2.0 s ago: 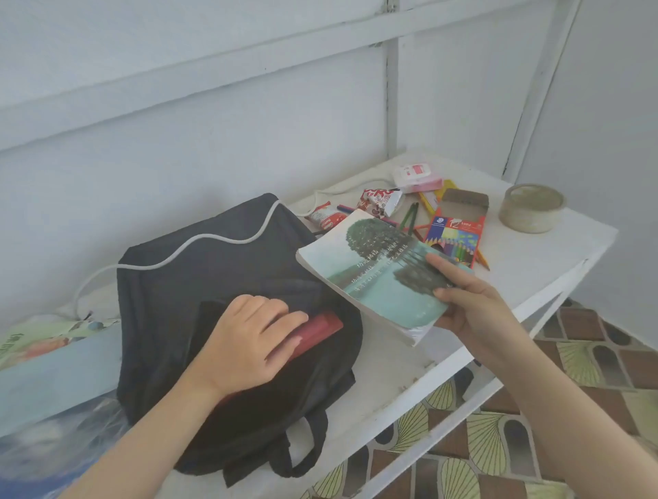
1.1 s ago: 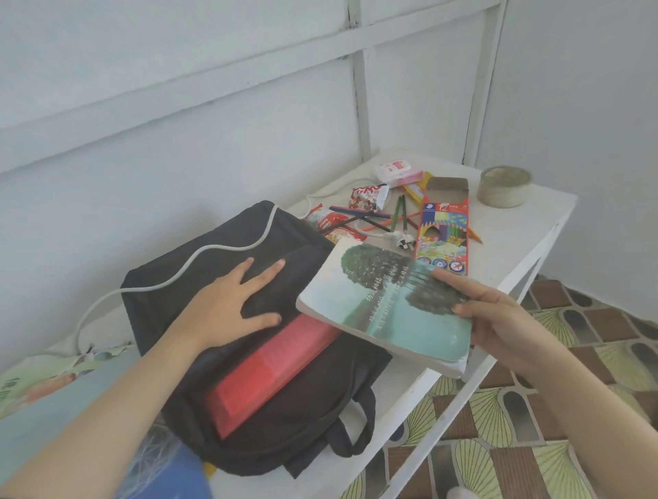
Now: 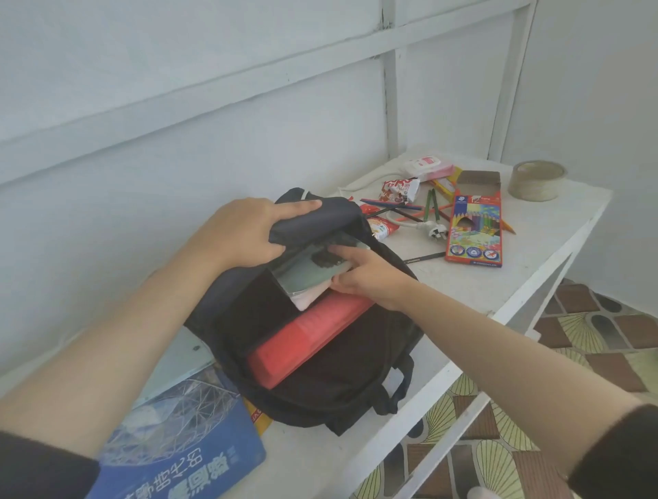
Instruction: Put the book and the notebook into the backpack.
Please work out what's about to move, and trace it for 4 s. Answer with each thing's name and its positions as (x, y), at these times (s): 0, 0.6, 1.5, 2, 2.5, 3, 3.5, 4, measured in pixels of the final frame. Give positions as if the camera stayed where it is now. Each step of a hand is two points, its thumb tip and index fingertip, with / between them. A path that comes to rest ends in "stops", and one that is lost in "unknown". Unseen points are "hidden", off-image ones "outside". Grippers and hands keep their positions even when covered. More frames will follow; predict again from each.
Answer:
black backpack: (298, 309) (308, 301) (307, 297) (309, 307) stops
blue book with astronaut cover: (175, 432) (175, 432) (175, 432) (175, 432) (149, 452) (87, 384) (156, 311) (246, 324)
left hand: (279, 240)/(322, 195) (282, 243)/(320, 199) (294, 264)/(307, 211) (118, 430)/(112, 395) outside outside (113, 350)/(60, 301) (198, 316)/(219, 273)
right hand: (334, 281)/(327, 250) (311, 300)/(325, 265) (306, 303)/(313, 267) (216, 418)/(216, 413) (168, 424)/(105, 446) (146, 344)/(94, 337) (205, 293)/(161, 250) (310, 252)/(281, 240)

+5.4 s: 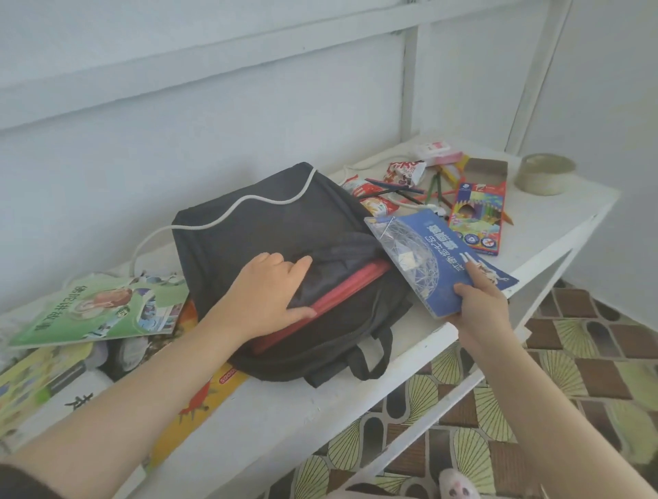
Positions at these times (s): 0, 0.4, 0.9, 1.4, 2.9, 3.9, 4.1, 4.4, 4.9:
black backpack: (293, 268) (297, 270) (299, 271) (294, 267) (297, 261) (277, 271) stops
blue book with astronaut cover: (434, 257) (437, 258) (440, 259) (387, 281) (299, 233) hidden hidden hidden hidden
thin green and cream booklet: (103, 309) (103, 309) (103, 309) (103, 309) (103, 309) (103, 309) (94, 307) (96, 298) (152, 274)
left hand: (312, 304)/(304, 264) (277, 236)/(287, 188) (304, 283)/(311, 224) (270, 204)/(289, 163) (266, 207)/(286, 156) (111, 415)/(94, 391) (114, 452)/(87, 419) (114, 453)/(93, 420) (26, 294)/outside
right hand: (454, 283)/(465, 261) (454, 281)/(465, 261) (459, 281)/(467, 258) (436, 286)/(419, 257) (285, 254)/(291, 222) (122, 352)/(109, 344) (131, 350)/(120, 345) (152, 323)/(100, 308) (207, 235)/(154, 225)

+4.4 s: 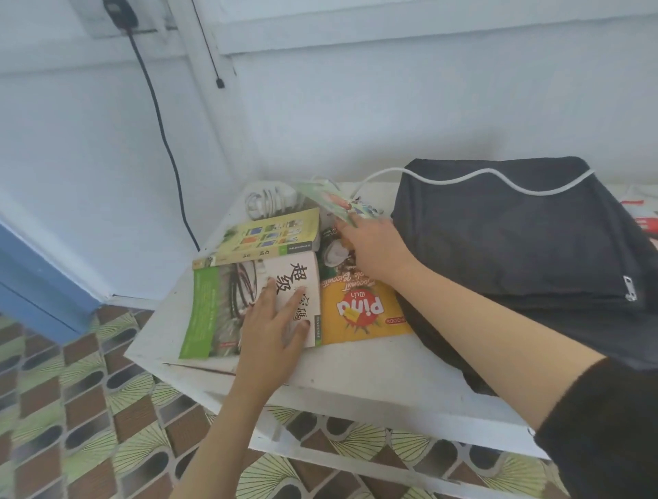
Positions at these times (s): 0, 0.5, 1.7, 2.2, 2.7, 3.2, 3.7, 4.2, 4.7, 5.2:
black backpack: (524, 268) (524, 268) (524, 268) (526, 264) (517, 271) (521, 270) (516, 264) (534, 282) stops
thin green and cream booklet: (337, 203) (401, 208) outside outside outside outside (594, 318) (546, 242) (550, 238) (544, 237)
left hand: (307, 318)/(300, 286) (327, 181)/(325, 132) (588, 313)/(555, 217) (512, 289)/(535, 275) (499, 218)/(565, 201) (511, 273)/(569, 218) (526, 192)/(599, 165) (520, 197)/(594, 168) (521, 200)/(592, 167) (519, 210)/(588, 175)
right hand: (360, 243)/(335, 211) (468, 197)/(431, 168) outside outside outside outside outside/(655, 341) (530, 274)/(553, 246) (494, 269)/(532, 240) (498, 257)/(529, 225)

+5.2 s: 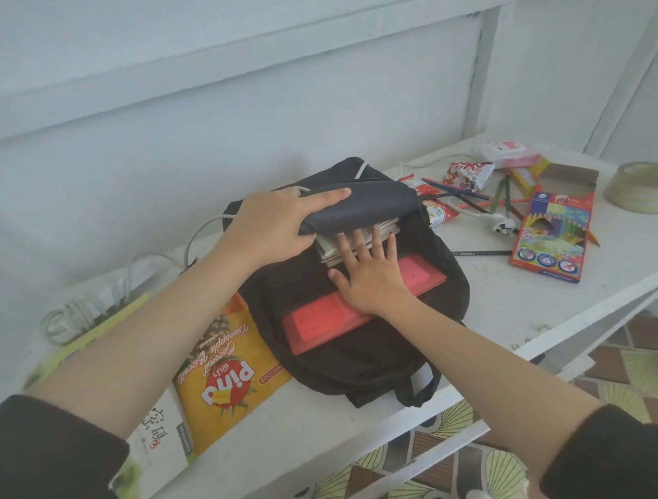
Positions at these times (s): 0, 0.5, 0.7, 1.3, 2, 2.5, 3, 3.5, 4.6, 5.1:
black backpack: (347, 283) (348, 276) (335, 277) (335, 277) (335, 277) (335, 277) (335, 277) (335, 277) (330, 275) (335, 277)
thick white and green book: (149, 442) (149, 442) (149, 442) (68, 463) (68, 456) (2, 427) outside (148, 376) (483, 283) (481, 281)
left hand: (317, 226)/(347, 181) (298, 279)/(291, 230) (199, 323)/(189, 278) outside (44, 448)/(26, 419) outside outside (139, 324)/(171, 264) (345, 323)/(377, 321) (346, 337)/(357, 281)
right hand: (330, 267)/(342, 228) (291, 353)/(305, 352) (246, 374)/(276, 381) (142, 396)/(96, 329) (137, 375)/(62, 376) (101, 354)/(56, 299) (85, 346)/(19, 326) (247, 299)/(211, 272) (523, 310)/(543, 285) (516, 312)/(527, 290)

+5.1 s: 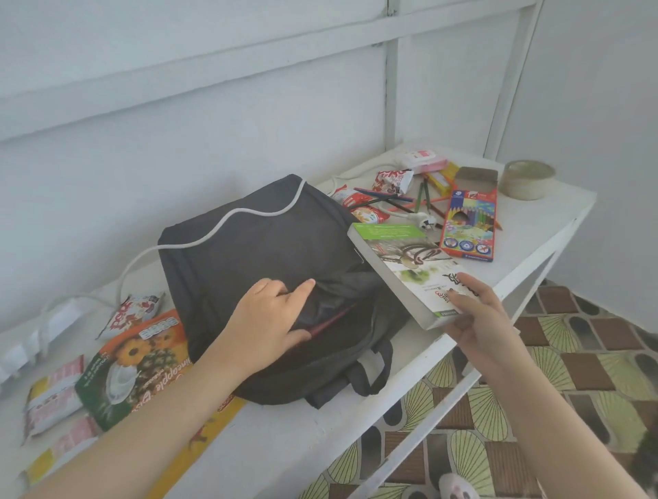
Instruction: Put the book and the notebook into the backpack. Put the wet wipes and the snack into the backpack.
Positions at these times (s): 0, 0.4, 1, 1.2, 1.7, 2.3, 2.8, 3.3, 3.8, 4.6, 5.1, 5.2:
black backpack: (283, 288) (285, 284) (282, 287) (286, 290) (275, 265) (293, 282) (298, 285) (298, 285) (301, 288) (296, 295) (283, 288) (283, 288)
thick white and green book: (411, 270) (416, 261) (415, 268) (404, 276) (323, 299) (287, 249) (283, 243) (283, 238) (290, 240) hidden hidden hidden
left hand: (300, 345)/(304, 288) (257, 271)/(299, 238) (290, 284)/(300, 235) (268, 244)/(278, 200) (256, 202)/(274, 163) (254, 203)/(270, 162) (253, 207)/(271, 165) (247, 208)/(264, 167) (252, 213)/(268, 168) (332, 208)/(333, 151) (436, 222)/(423, 224) (435, 229)/(418, 227)
right hand: (445, 293)/(451, 272) (450, 290)/(456, 270) (457, 296)/(464, 273) (458, 300)/(463, 276) (375, 297)/(371, 276) (297, 268)/(294, 232) (283, 274)/(272, 262) (288, 266)/(274, 247) (277, 279)/(268, 243) (414, 234)/(405, 243) (463, 173)/(454, 170) (456, 167)/(448, 159)

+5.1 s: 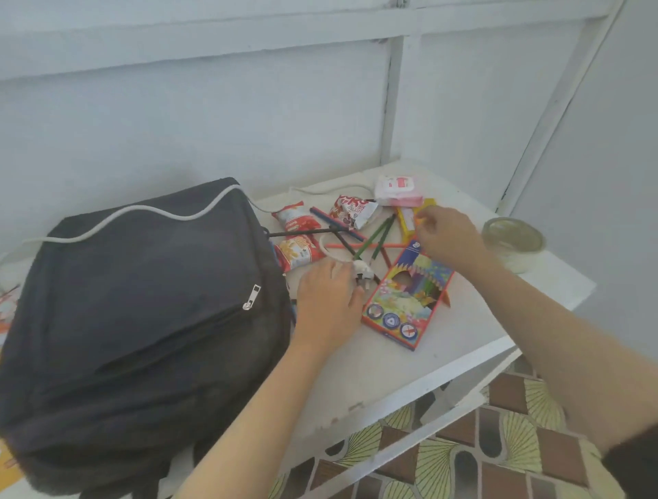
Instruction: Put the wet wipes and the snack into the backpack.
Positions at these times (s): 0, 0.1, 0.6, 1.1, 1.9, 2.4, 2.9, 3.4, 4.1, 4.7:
black backpack: (149, 334) (149, 334) (149, 334) (149, 334) (149, 334) (154, 320) (169, 317) stops
pink and white wet wipes pack: (398, 189) (398, 189) (388, 181) (397, 183) (352, 261) (340, 340) (341, 340) (337, 336) (326, 332) (311, 337)
left hand: (356, 286)/(351, 279) (359, 291)/(350, 278) (358, 284)/(352, 257) (357, 285)/(352, 256) (238, 397)/(263, 369) (190, 397)/(228, 372) (150, 381)/(157, 310) (116, 270)/(145, 226) (114, 271)/(108, 218) (115, 339)/(113, 267)
right hand: (422, 225)/(417, 216) (419, 213)/(417, 200) (371, 184)/(398, 174) (385, 196)/(404, 176) (343, 289)/(359, 251) (320, 388)/(348, 344) (314, 386)/(347, 346) (311, 378)/(343, 345) (295, 373)/(333, 340) (283, 374)/(315, 339)

